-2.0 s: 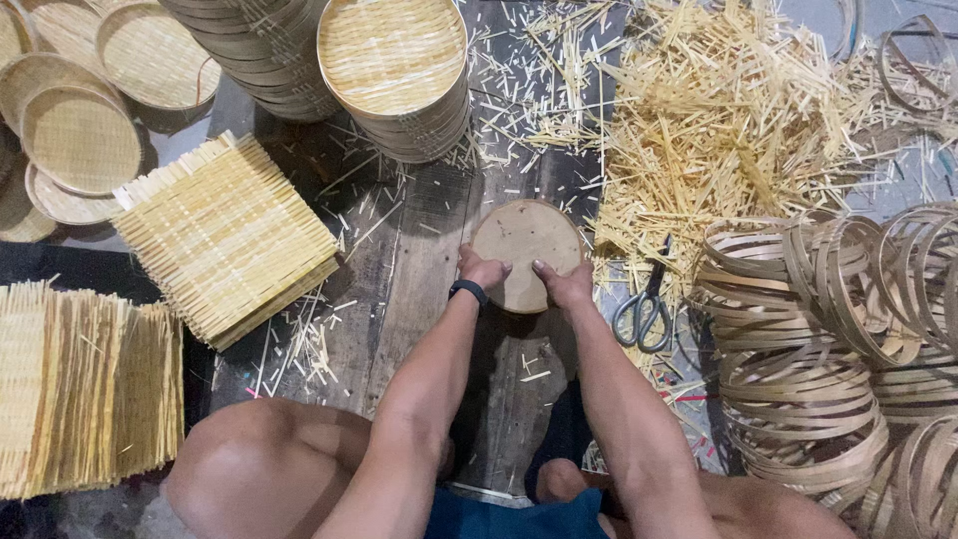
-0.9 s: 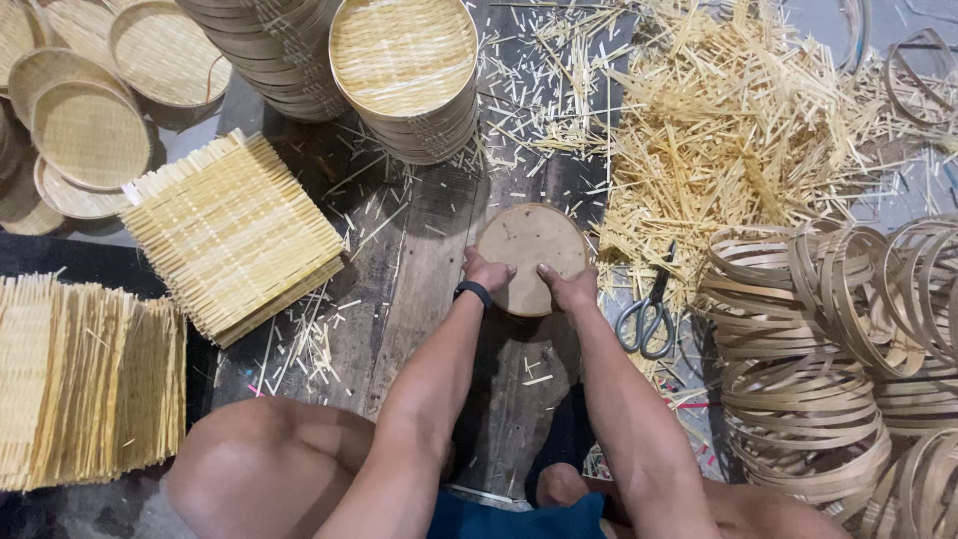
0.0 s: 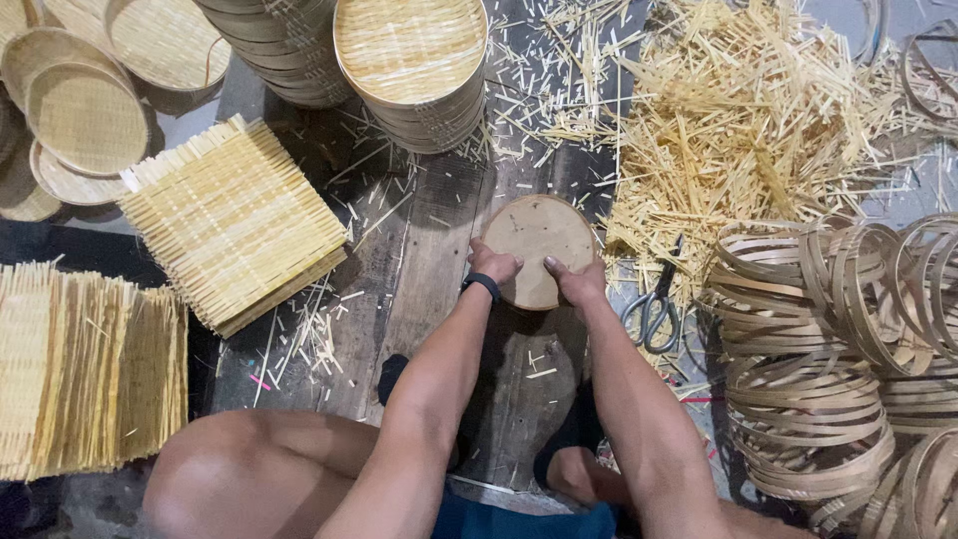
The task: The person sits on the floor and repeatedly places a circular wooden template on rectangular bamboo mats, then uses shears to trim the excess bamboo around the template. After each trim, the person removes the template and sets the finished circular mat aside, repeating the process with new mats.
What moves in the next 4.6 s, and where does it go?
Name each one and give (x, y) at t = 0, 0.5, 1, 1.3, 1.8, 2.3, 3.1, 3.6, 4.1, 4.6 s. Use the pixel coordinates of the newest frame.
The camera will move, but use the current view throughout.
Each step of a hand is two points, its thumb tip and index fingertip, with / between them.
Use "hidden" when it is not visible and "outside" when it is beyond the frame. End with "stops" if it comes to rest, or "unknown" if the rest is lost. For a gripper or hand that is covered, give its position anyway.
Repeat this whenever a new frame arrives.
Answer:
woven bamboo mat: (232, 220) (232, 220) (232, 220) (236, 220) (367, 205) (534, 264) stops
left hand: (518, 263)/(473, 240) (517, 261)/(477, 241) (504, 265)/(467, 235) (307, 242)/(290, 211) (364, 240)/(364, 240) (532, 315)/(534, 285) (476, 269)/(461, 260) (478, 262)/(443, 236) (477, 249)/(434, 225) (439, 256)/(400, 239)
right hand: (546, 260)/(584, 259) (542, 265)/(582, 262) (546, 276)/(568, 267) (582, 282)/(599, 292) (639, 278)/(628, 282) (582, 286)/(597, 279) (669, 266)/(674, 269) (854, 313)/(860, 309) (954, 317)/(955, 313) (866, 331)/(856, 335)

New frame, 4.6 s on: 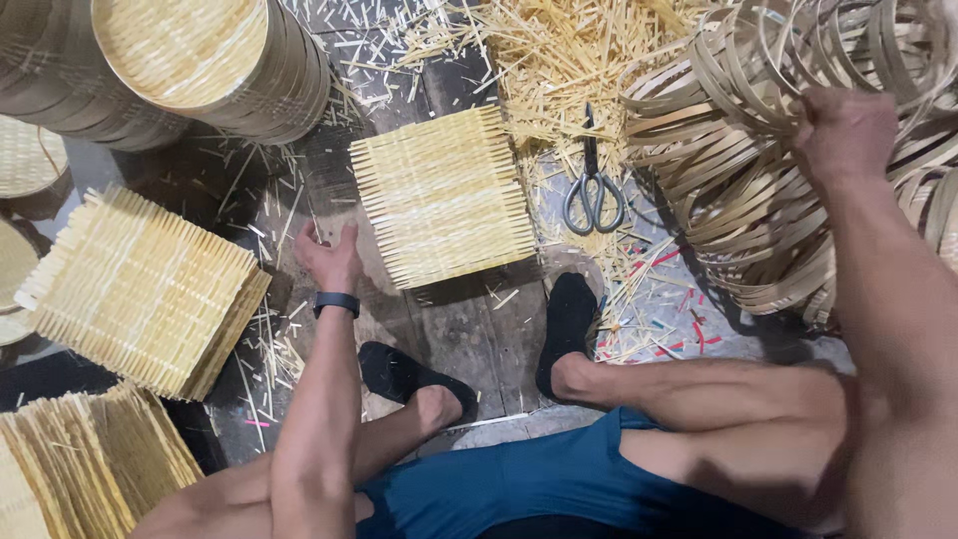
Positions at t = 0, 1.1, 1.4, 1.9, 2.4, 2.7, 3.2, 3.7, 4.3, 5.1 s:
thin bamboo hoop: (838, 67) (458, 192) (443, 177) (440, 192) (442, 201) (443, 200) (444, 204) (440, 209) (446, 193) (448, 197)
left hand: (350, 226)/(308, 225) (356, 163)/(370, 187) (352, 181)/(364, 183) (381, 211)/(373, 206) (382, 215)/(374, 209) (383, 215)/(375, 211) (384, 212)/(374, 210) (384, 208)/(368, 201) (414, 136)/(419, 139) (419, 133)/(422, 137)
right hand: (809, 116)/(800, 125) (528, 115)/(530, 149) (515, 157)/(515, 148) (500, 175)/(505, 165) (501, 181)/(508, 173) (502, 183)/(507, 174) (502, 184)/(508, 176) (474, 202)/(491, 166) (433, 272)/(421, 224) (442, 131)/(442, 128)

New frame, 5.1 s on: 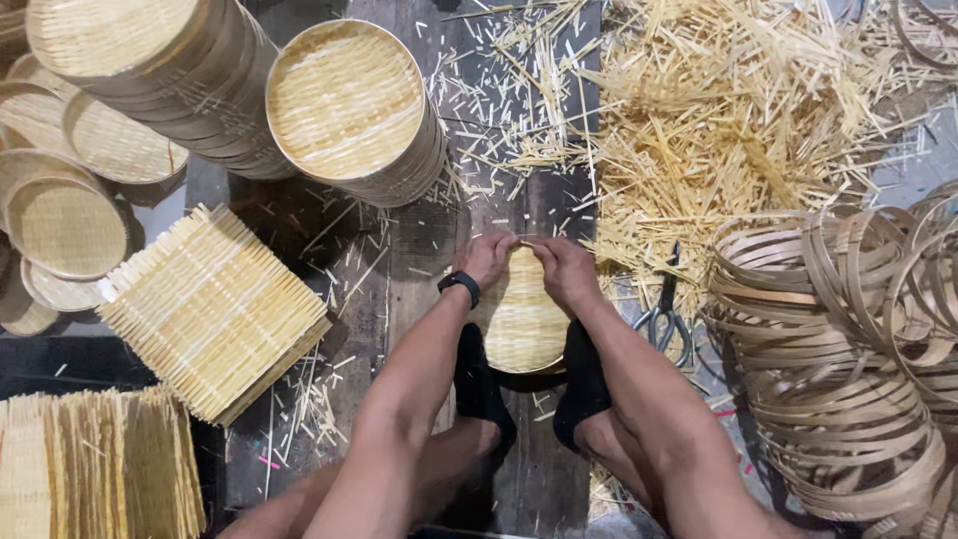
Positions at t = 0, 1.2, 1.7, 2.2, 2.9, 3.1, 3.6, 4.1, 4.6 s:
round wooden template: hidden hidden hidden hidden hidden (553, 277) (524, 326) (517, 317) (539, 325)
woven bamboo mat: (524, 307) (520, 322) (511, 320) (507, 316) (531, 305) (584, 292) (526, 323) (520, 310) (540, 319)
thin bamboo hoop: (524, 307) (520, 322) (513, 320) (509, 316) (531, 310) (529, 315) (524, 329) (519, 317) (541, 325)
left hand: (511, 240)/(511, 241) (483, 258)/(472, 244) (467, 276)/(462, 282) (459, 284)/(457, 288) (515, 283)/(502, 255) (560, 317)/(564, 308) (482, 355)/(479, 335) (459, 335)/(450, 318) (432, 313)/(420, 296)
right hand: (537, 249)/(536, 245) (492, 246)/(502, 250) (472, 260)/(505, 263) (471, 260)/(499, 256) (688, 281)/(708, 262) (770, 347)/(789, 339) (529, 383)/(550, 310) (505, 342)/(491, 290) (522, 344)/(514, 301)

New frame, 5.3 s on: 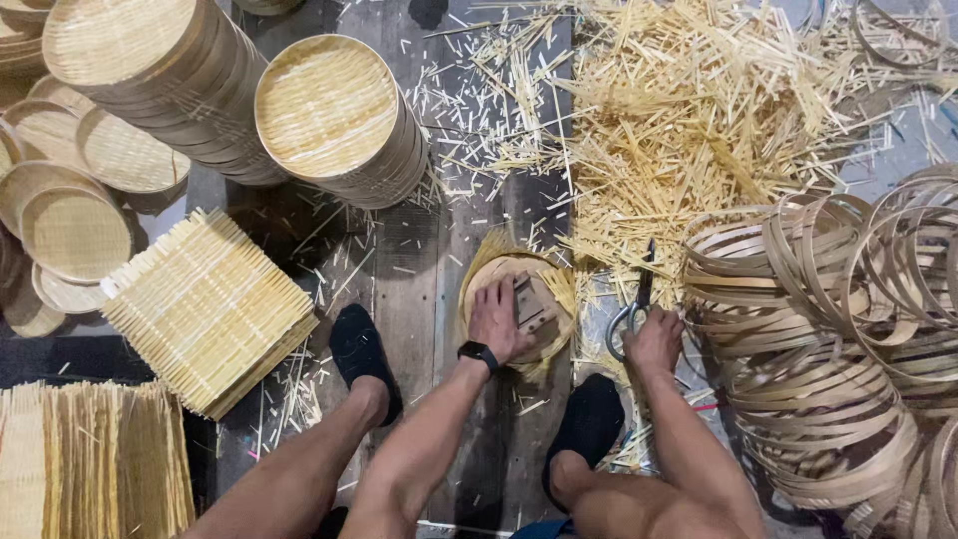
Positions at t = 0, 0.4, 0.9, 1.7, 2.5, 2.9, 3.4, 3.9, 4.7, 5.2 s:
round wooden template: (515, 304) (507, 300) (505, 301) (507, 304) (505, 310) (507, 309) (510, 314) (503, 310) (505, 324) (507, 323)
woven bamboo mat: (516, 301) (512, 300) (508, 295) (510, 304) (505, 310) (505, 309) (508, 314) (501, 309) (502, 321) (506, 322)
thin bamboo hoop: (515, 305) (507, 302) (505, 301) (507, 304) (505, 310) (507, 309) (510, 314) (503, 310) (505, 324) (507, 323)
dark metal shears: (639, 307) (639, 307) (637, 311) (587, 317) (583, 301) (579, 296) (585, 297) (583, 294) (570, 298) (576, 303)
left hand: (532, 340)/(511, 273) (520, 345)/(508, 274) (510, 331)/(501, 268) (523, 341)/(507, 275) (506, 355)/(522, 289) (541, 333)/(518, 281) (527, 350)/(532, 298) (522, 348)/(527, 298) (526, 353)/(515, 287) (524, 357)/(522, 292)
right hand: (622, 334)/(655, 309) (632, 339)/(659, 324) (629, 343)/(649, 332) (596, 334)/(615, 326) (595, 317)/(614, 301) (586, 307)/(602, 304) (597, 307)/(609, 304) (603, 311)/(615, 301) (589, 310)/(602, 292) (591, 317)/(608, 309)

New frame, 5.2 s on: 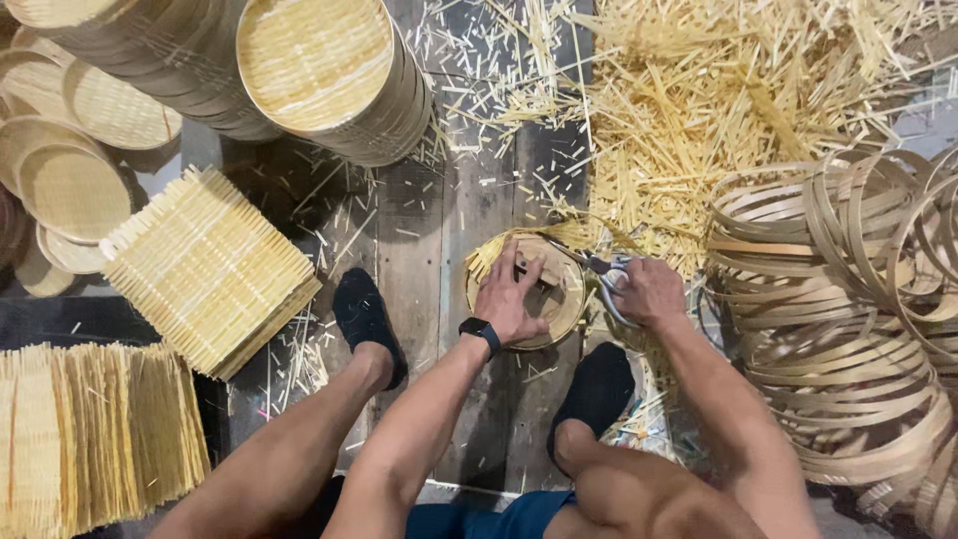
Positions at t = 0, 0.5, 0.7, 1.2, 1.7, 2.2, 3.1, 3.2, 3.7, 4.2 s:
dark metal shears: (600, 269) (605, 266) (596, 267) (590, 261) (584, 256) (590, 257) (577, 254) (579, 255) (657, 296) (655, 287)
left hand: (543, 326)/(542, 257) (541, 322)/(541, 259) (559, 302)/(517, 244) (557, 303)/(529, 249) (542, 321)/(543, 264) (532, 323)/(547, 273) (530, 324)/(522, 256) (526, 324)/(521, 255) (542, 310)/(505, 252) (542, 313)/(502, 251)
right hand: (616, 284)/(634, 276) (618, 283)/(637, 267) (591, 282)/(623, 250) (588, 271)/(612, 265) (595, 273)/(629, 260) (598, 271)/(621, 255) (588, 270)/(610, 248) (588, 270)/(611, 249) (644, 301)/(658, 324) (646, 294)/(665, 295)

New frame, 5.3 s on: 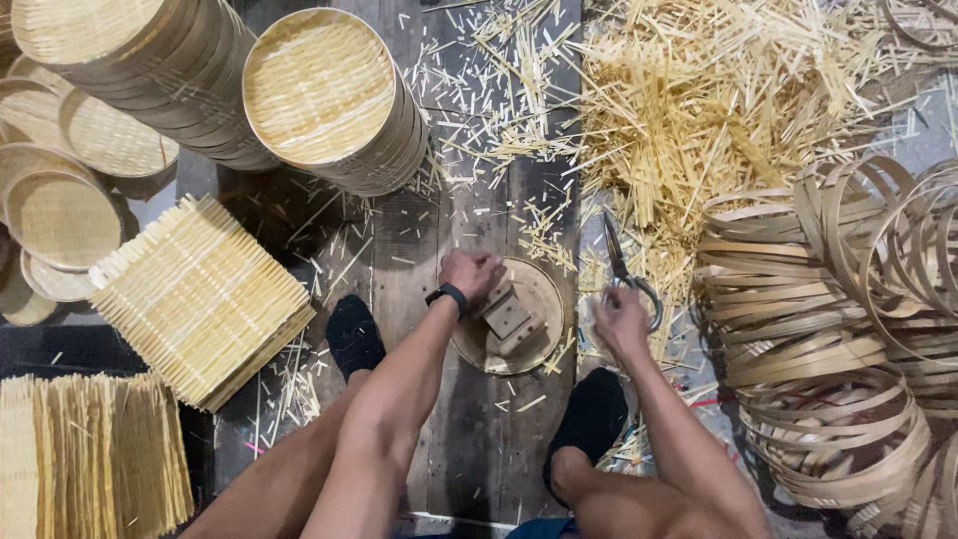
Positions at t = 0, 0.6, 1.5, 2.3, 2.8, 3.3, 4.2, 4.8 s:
round wooden template: (506, 314) (525, 334) (524, 324) (529, 293) (549, 287) (560, 283) (564, 319) (551, 328)
woven bamboo mat: hidden hidden hidden hidden (549, 273) (554, 263) (437, 254) (498, 282)
thin bamboo hoop: (506, 314) (525, 334) (524, 325) (529, 295) (548, 279) (556, 272) (437, 254) (498, 282)
left hand: (499, 264)/(486, 262) (533, 276)/(527, 274) (483, 286)/(475, 285) (490, 326)/(494, 322) (527, 303)/(526, 282) (526, 280)/(527, 266) (352, 233)/(373, 231) (447, 233)/(451, 237)
right hand: (593, 307)/(607, 296) (568, 316)/(575, 317) (579, 328)/(580, 329) (567, 324)/(565, 333) (549, 308)/(575, 285) (558, 300)/(574, 285) (630, 317)/(601, 304) (579, 333)/(574, 341)

